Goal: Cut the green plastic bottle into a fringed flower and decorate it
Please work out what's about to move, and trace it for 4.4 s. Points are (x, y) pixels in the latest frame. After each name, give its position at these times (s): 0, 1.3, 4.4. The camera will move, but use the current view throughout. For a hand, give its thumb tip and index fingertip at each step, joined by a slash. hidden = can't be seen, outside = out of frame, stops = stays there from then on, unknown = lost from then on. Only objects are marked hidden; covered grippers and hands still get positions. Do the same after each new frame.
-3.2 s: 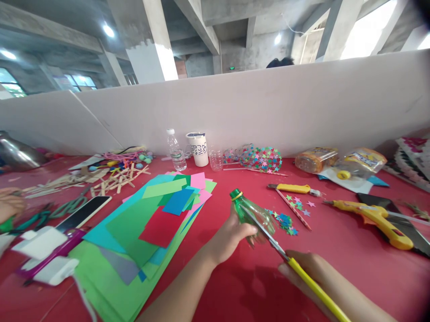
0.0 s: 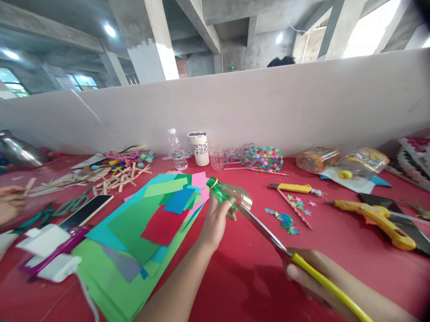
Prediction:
green plastic bottle top: (229, 196) (236, 198) (249, 208)
left hand: (232, 198)/(227, 193) (238, 203)/(232, 193) (248, 214)/(245, 204)

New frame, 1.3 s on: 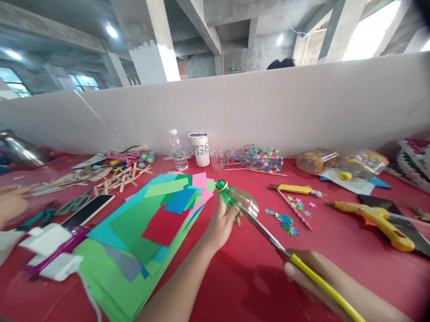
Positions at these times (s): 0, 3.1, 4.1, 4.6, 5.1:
green plastic bottle top: (236, 199) (249, 208) (246, 206) (220, 192) (212, 190)
scissors with yellow and red handles: (288, 255) (287, 255) (285, 253) (279, 235) (274, 233)
left hand: (238, 203)/(233, 193) (248, 214)/(245, 204) (244, 210)/(241, 200) (216, 195)/(225, 186) (209, 186)/(221, 184)
right hand: (285, 264)/(300, 291) (285, 262)/(295, 290) (280, 267)/(299, 281) (282, 242)/(284, 242) (282, 240)/(281, 231)

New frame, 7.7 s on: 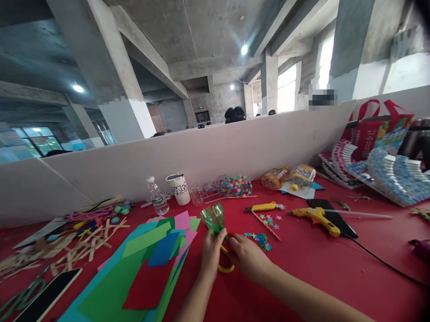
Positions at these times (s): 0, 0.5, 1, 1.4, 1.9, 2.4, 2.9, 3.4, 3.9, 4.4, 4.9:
green plastic bottle top: (214, 219) (232, 230) (233, 244) (233, 230) (237, 231) (242, 232) (245, 228) (243, 228) (242, 229) (241, 229) (239, 232)
scissors with yellow and red handles: (223, 250) (219, 238) stops
left hand: (226, 227)/(224, 226) (235, 245)/(230, 235) (232, 248)/(230, 237) (238, 245)/(238, 238) (242, 246)/(244, 245) (244, 247)/(247, 244) (243, 248)/(247, 241) (243, 248)/(246, 241) (242, 249)/(246, 243) (243, 250)/(245, 241) (241, 254)/(242, 242)
right hand: (227, 251)/(226, 241) (249, 241)/(246, 242) (248, 253)/(247, 254) (248, 248)/(244, 245) (250, 243)/(245, 229) (248, 244)/(247, 243) (252, 242)/(251, 243) (250, 243)/(249, 245) (248, 245)/(250, 249) (248, 248)/(246, 252) (248, 249)/(251, 255)

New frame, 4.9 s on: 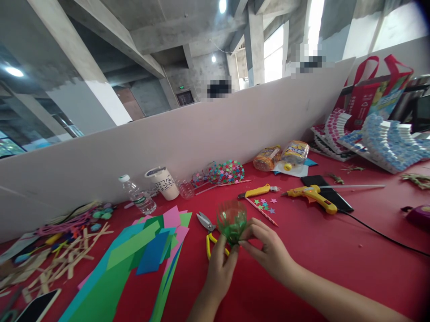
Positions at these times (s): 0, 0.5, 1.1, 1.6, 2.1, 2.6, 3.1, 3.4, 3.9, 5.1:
green plastic bottle top: (232, 223) (227, 229) (235, 222) (234, 222) (236, 222) (239, 222) (237, 222) (236, 222) (235, 221) (242, 224)
left hand: (237, 244)/(237, 231) (235, 242)/(230, 228) (240, 240)/(241, 233) (240, 239)/(241, 232) (239, 238)/(242, 235) (242, 239)/(246, 234) (241, 239)/(245, 234) (240, 238)/(244, 235) (242, 240)/(243, 229) (244, 240)/(248, 235)
right hand: (243, 240)/(246, 247) (246, 241)/(244, 243) (249, 233)/(241, 223) (246, 230)/(240, 217) (245, 231)/(246, 229) (244, 236)/(245, 239) (244, 238)/(243, 244) (243, 239)/(242, 245) (243, 238)/(246, 242) (255, 223)/(248, 212)

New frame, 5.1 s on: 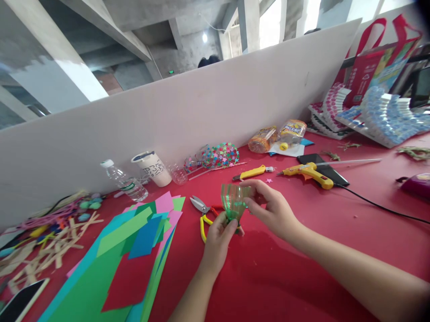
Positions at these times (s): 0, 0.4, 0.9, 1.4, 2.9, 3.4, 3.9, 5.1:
right hand: (248, 200)/(241, 190) (250, 198)/(252, 195) (241, 206)/(246, 209) (246, 196)/(252, 202) (239, 208)/(238, 212) (242, 212)/(235, 211) (246, 199)/(240, 189) (249, 198)/(243, 190)

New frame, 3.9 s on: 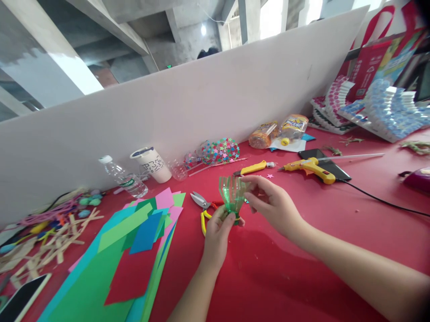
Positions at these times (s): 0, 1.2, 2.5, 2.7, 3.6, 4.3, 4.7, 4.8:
right hand: (247, 194)/(241, 184) (251, 193)/(244, 185) (246, 196)/(244, 194) (249, 193)/(243, 181) (249, 198)/(238, 183) (242, 210)/(240, 211) stops

